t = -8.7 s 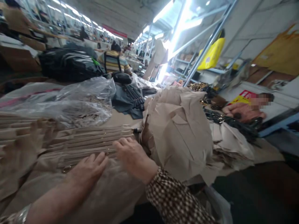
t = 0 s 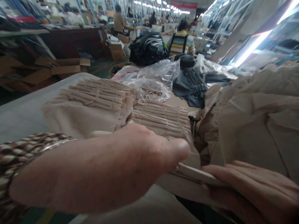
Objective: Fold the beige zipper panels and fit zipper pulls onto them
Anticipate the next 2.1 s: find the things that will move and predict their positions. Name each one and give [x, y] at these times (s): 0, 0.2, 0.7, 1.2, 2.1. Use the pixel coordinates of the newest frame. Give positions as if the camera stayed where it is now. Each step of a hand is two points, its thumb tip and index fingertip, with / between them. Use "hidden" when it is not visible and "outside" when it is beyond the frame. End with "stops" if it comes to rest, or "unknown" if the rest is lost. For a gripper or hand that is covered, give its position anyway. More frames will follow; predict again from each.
beige zipper panel: [185, 185] [154, 163] [159, 155] [162, 153] [162, 153]
beige zipper panel: hidden hidden hidden [267, 146] [291, 155]
left hand: [160, 158]/[166, 164] [159, 132]/[151, 133] [159, 127]/[157, 129] [154, 136]/[164, 137] [173, 137]/[175, 138]
right hand: [213, 186]/[202, 177] [179, 141]/[183, 148] [171, 133]/[175, 135] [296, 131]/outside outside

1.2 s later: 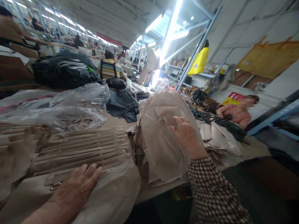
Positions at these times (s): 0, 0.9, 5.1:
beige zipper panel: [166, 140] [171, 142] [108, 194]
left hand: [83, 179]/[101, 171] [102, 170]/[107, 169] unknown
right hand: [171, 127]/[171, 119] [181, 123]/[178, 118] [186, 149]/[188, 143]

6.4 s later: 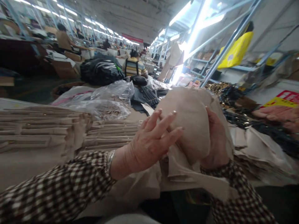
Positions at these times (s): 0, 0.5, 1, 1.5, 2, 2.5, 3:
beige zipper panel: [189, 134] [147, 149] [150, 145] [151, 147] [155, 137] [156, 174] [132, 198]
left hand: [165, 143]/[177, 132] [137, 125]/[137, 123] [135, 127]/[136, 125] [137, 131]/[140, 128] [118, 129]/[120, 118] [134, 156]/[138, 151] [96, 191]/[87, 202]
right hand: [199, 107]/[189, 107] [160, 146]/[155, 144] [163, 130]/[151, 132] [155, 129]/[153, 131] [156, 122]/[155, 127] [141, 136]/[135, 120] [142, 178]/[132, 170]

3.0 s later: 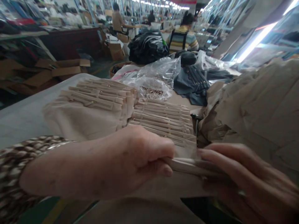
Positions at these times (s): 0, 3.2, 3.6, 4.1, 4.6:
beige zipper panel: [182, 180] [181, 160] stops
beige zipper panel: hidden outside outside [253, 194] [250, 143]
left hand: [163, 162]/[155, 167] [166, 145]/[176, 149] [253, 129]/[256, 134] [217, 153]/[216, 149] [233, 136]/[219, 135]
right hand: [205, 170]/[192, 155] outside outside [296, 159]/[263, 160] unknown

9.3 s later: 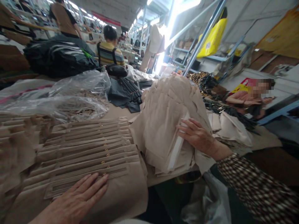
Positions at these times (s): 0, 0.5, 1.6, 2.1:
beige zipper panel: [166, 137] [155, 142] [149, 76] [146, 166]
right hand: [184, 134]/[176, 134] [162, 118]/[165, 124] [184, 70]/[183, 81] [127, 111]/[120, 99]

